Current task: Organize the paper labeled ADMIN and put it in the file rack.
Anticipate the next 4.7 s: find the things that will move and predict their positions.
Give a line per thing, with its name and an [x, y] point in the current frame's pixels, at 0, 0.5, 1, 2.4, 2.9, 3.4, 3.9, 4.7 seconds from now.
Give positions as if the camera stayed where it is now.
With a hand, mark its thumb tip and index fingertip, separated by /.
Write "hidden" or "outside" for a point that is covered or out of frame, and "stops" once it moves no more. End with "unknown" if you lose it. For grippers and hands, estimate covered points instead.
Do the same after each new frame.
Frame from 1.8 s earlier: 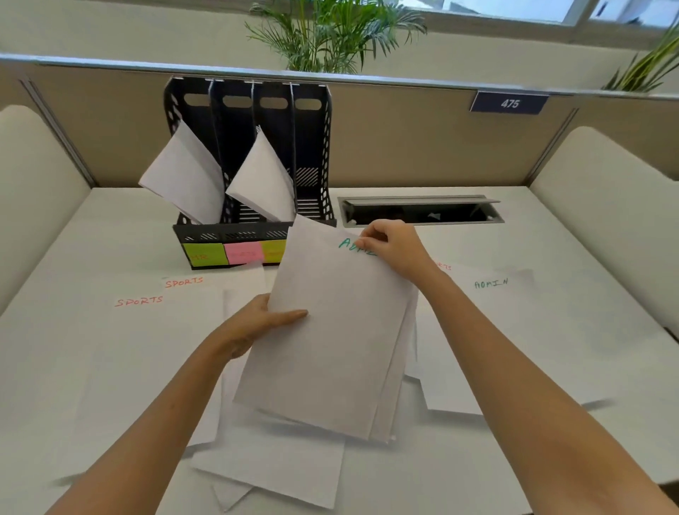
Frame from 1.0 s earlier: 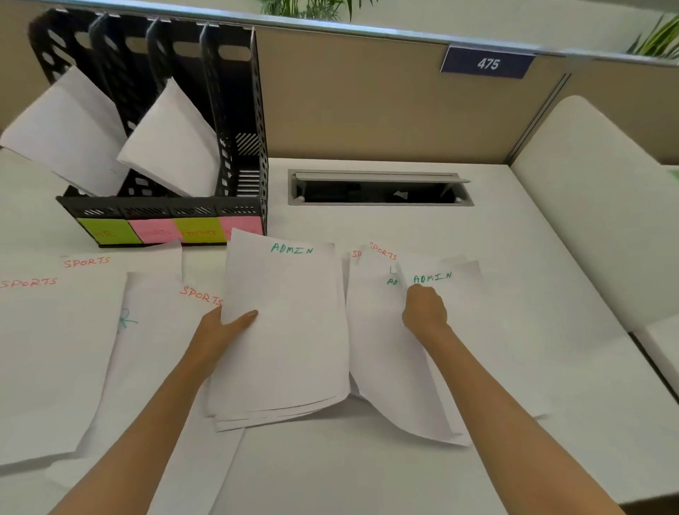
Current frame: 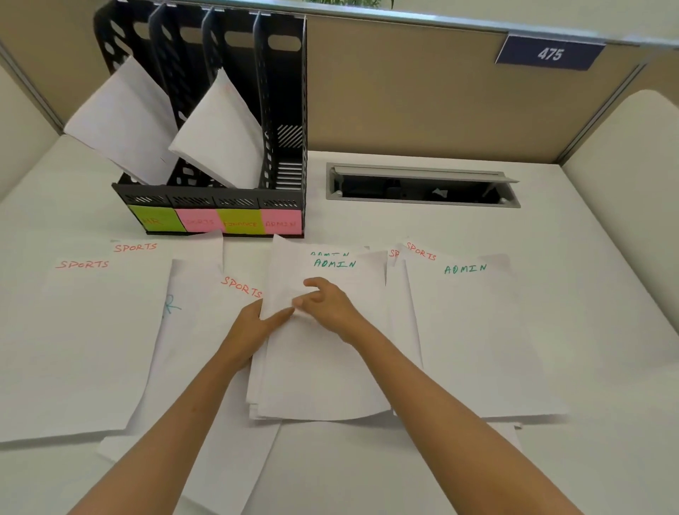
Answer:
stack of white ADMIN papers: [313, 332] [322, 330] [287, 329] [323, 331] [320, 334] [304, 290] [266, 191] [260, 235]
white ADMIN sheet: [480, 337] [481, 336] [339, 333] [326, 333] hidden hidden hidden hidden
white ADMIN sheet: hidden hidden [461, 360] [520, 223] [344, 333] [297, 291] hidden hidden
left hand: [292, 301]/[290, 300] [281, 305]/[280, 297] [279, 301]/[281, 296] [284, 310]/[283, 301] [270, 287]/[282, 290] [259, 281]/[264, 274] [230, 219]/[227, 200] [233, 243]/[229, 228]
right hand: [297, 299]/[303, 284] [413, 326]/[438, 296] [313, 293]/[311, 292] [587, 246]/[577, 250] [382, 297]/[380, 280] [355, 263]/[366, 262] [304, 228]/[316, 220] [284, 240]/[293, 234]

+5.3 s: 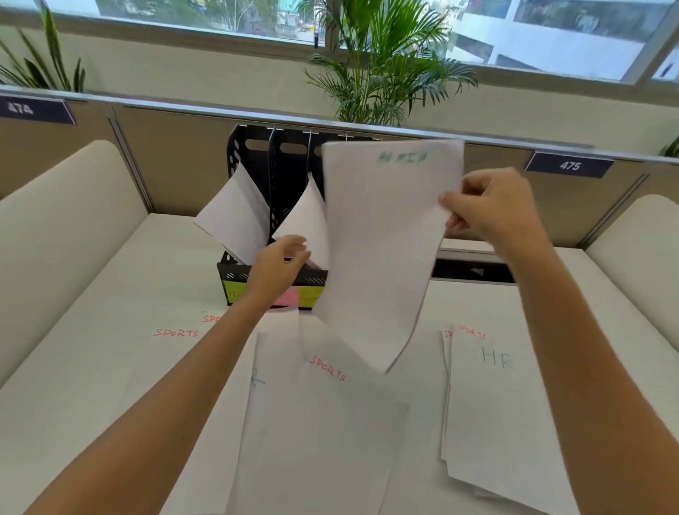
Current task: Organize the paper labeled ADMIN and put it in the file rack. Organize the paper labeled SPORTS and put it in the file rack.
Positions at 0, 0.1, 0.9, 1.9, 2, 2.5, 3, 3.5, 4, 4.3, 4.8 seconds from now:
stack of white ADMIN papers: [386, 250] [409, 213] [361, 206] [345, 225] stops
stack of white SPORTS papers: [324, 446] [324, 446] [324, 446] [318, 476] [314, 478] [309, 422] [302, 425] [301, 432] [273, 424] [277, 415] [281, 413]
white SPORTS sheet: [170, 414] [170, 414] [170, 414] [170, 414] [170, 414] [170, 414] [158, 410] [271, 418] [282, 423] [293, 411] [293, 405]
white SPORTS sheet: [260, 322] [260, 322] [260, 322] [260, 322] [260, 322] [260, 322] [260, 322] [260, 322] [220, 354] [208, 382] [174, 329]
left hand: [308, 253]/[305, 243] [294, 263]/[286, 243] [288, 306]/[272, 257] [302, 406]/[284, 406] [300, 404]/[284, 414] [247, 370]/[238, 366] [234, 397]/[231, 358] [319, 403]/[316, 365] [215, 381]/[204, 357] [196, 378]/[195, 391] [112, 321]/[121, 341]
right hand: [445, 197]/[442, 202] [466, 163]/[461, 167] [389, 202]/[385, 214] [370, 420]/[397, 382] [370, 418]/[401, 385] [352, 394]/[355, 385] [351, 394]/[352, 390] [326, 369]/[318, 395] [321, 402]/[320, 390] [324, 391]/[324, 382] [330, 387]/[329, 380]

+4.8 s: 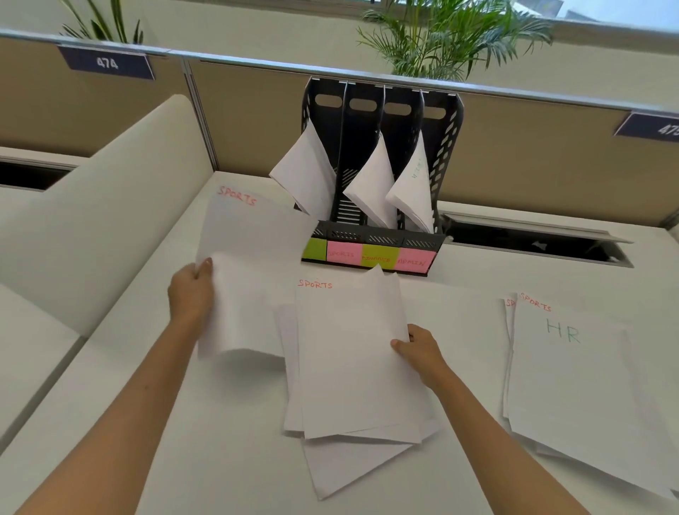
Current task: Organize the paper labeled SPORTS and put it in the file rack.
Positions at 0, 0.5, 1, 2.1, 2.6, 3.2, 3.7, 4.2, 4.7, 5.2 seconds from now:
stack of white SPORTS papers: [355, 356] [358, 356] [355, 353] [422, 278] [436, 276] [448, 329] [435, 317] [472, 309] [464, 335] [464, 337]
white SPORTS sheet: [253, 274] [254, 240] [354, 350] hidden hidden hidden hidden hidden hidden hidden
white SPORTS sheet: hidden hidden hidden hidden hidden hidden [526, 295] [526, 295] [555, 377] [651, 284]
white HR sheet: [584, 393] [584, 393] [584, 393] [584, 393] [584, 393] [566, 387] [559, 378] [464, 399] [467, 439] [467, 439]
left hand: [205, 260]/[211, 279] [198, 236]/[210, 254] [309, 330]/[304, 344] [393, 280]/[388, 262] [411, 285]/[406, 280] [422, 325]/[411, 323] [417, 326]/[403, 326] [452, 322]/[442, 325] [437, 337]/[432, 342] [439, 341]/[432, 341]
right hand: [394, 342]/[392, 335] [393, 342]/[393, 335] [395, 318]/[390, 337] [442, 298]/[455, 286] [454, 296]/[461, 294] [577, 378]/[622, 378] [608, 356]/[606, 361] [522, 349]/[510, 342] [572, 361]/[618, 358] outside

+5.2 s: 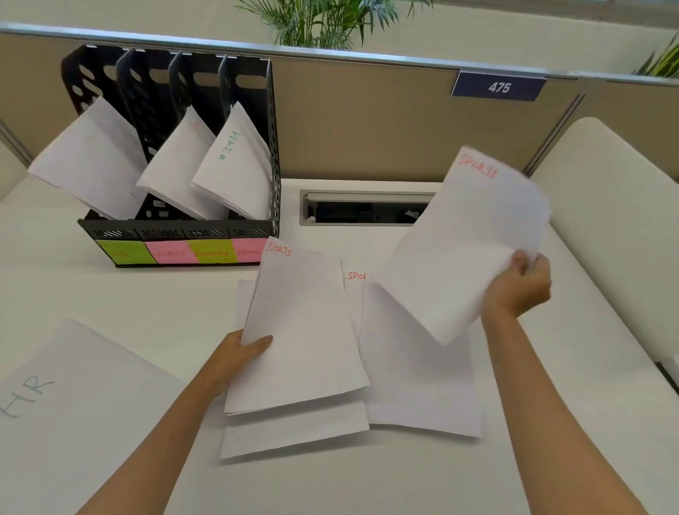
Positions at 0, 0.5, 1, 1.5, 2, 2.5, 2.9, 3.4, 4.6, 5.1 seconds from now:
stack of white SPORTS papers: [300, 326] [300, 333] [299, 340] [297, 338] [298, 339] [298, 338] [289, 347] [296, 342] [225, 284] [197, 262]
white SPORTS sheet: [467, 244] [319, 321] [299, 342] [297, 342] [298, 342] [298, 342] hidden hidden hidden hidden
white SPORTS sheet: [355, 303] [355, 303] [355, 303] [355, 303] [366, 339] [375, 327] [254, 368] [223, 362] hidden hidden
white HR sheet: [419, 366] [419, 366] [418, 353] [432, 352] stops
left hand: [271, 335]/[269, 335] [250, 308]/[270, 325] [270, 337]/[267, 335] [269, 335]/[266, 334] [268, 335]/[265, 332] [268, 335]/[266, 333] [265, 329]/[266, 328] [263, 335]/[265, 327] [179, 294]/[174, 266] [157, 268]/[164, 257]
right hand: [524, 257]/[515, 257] [369, 310]/[356, 291] [392, 311]/[402, 294] [405, 322]/[420, 307] [372, 318]/[373, 310] [379, 260]/[400, 268] [285, 308]/[286, 310] [294, 302]/[293, 294] [237, 290]/[245, 279] [201, 276]/[211, 271]

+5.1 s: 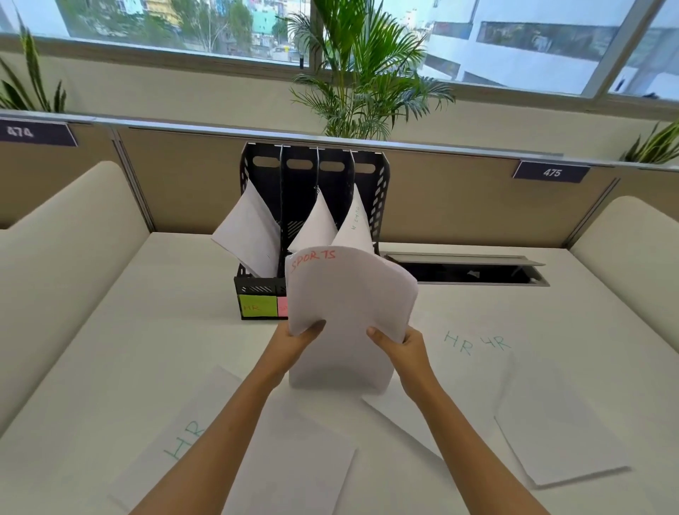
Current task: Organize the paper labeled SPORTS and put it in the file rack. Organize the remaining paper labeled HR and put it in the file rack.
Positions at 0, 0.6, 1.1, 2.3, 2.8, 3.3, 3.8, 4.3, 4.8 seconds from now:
stack of white SPORTS papers: [346, 315] [355, 235] [333, 143] [282, 224] stops
stack of white HR papers: [244, 457] [244, 457] [244, 457] [244, 457] [263, 506] [298, 503] [394, 377] [436, 403] [429, 382]
white HR sheet: [446, 388] [446, 388] [446, 388] [446, 388] [446, 388] [446, 388] [446, 388] [461, 418] hidden
white HR sheet: [552, 409] [552, 409] [552, 409] [552, 409] [552, 409] [552, 409] [552, 409] [552, 409] [538, 404]
left hand: [327, 320]/[324, 310] [267, 271]/[273, 272] [350, 285]/[349, 267] [264, 352]/[263, 334] [219, 394]/[211, 401] [264, 385]/[258, 389] [351, 352]/[332, 342] [408, 351]/[388, 343] [390, 354]/[378, 373]
right hand: [367, 328]/[372, 324] [419, 200]/[421, 204] [374, 121]/[374, 139] [300, 311]/[298, 303] [266, 429]/[274, 385] [312, 430]/[321, 435] [440, 376]/[436, 381] [470, 408]/[482, 390] [538, 380]/[549, 367]

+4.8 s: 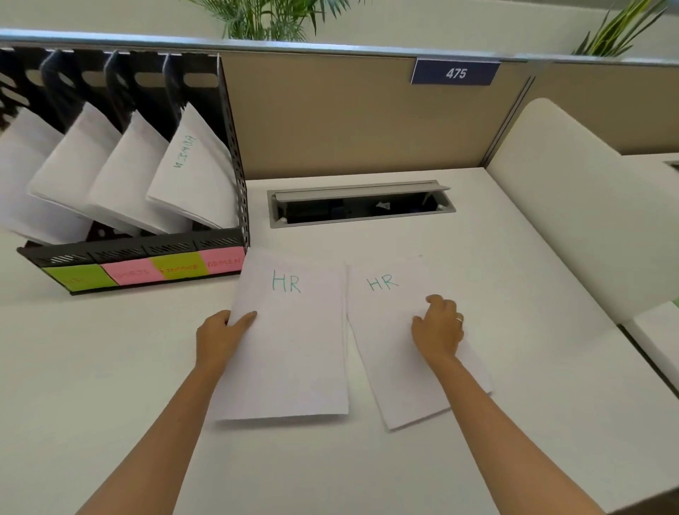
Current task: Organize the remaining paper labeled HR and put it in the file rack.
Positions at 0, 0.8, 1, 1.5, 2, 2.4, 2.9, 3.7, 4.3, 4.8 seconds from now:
stack of white HR papers: [286, 340] [304, 357] [291, 366] [302, 356] [287, 302] [205, 294] [28, 299] outside outside outside
white HR sheet: [414, 342] [416, 264] [355, 301] [296, 347] hidden hidden hidden hidden hidden hidden
left hand: [252, 313]/[239, 335] [251, 332]/[238, 359] [249, 331]/[234, 360] [261, 340]/[258, 335] [267, 293]/[258, 276] [235, 303]/[227, 285] [160, 294]/[168, 282] outside outside outside
right hand: [416, 318]/[430, 302] [464, 254]/[466, 273] [394, 281]/[403, 293] [336, 318]/[342, 303] [306, 277]/[312, 267] [274, 290]/[282, 277] [205, 286]/[224, 279] [65, 329]/[45, 309] outside [38, 155]/[39, 122]

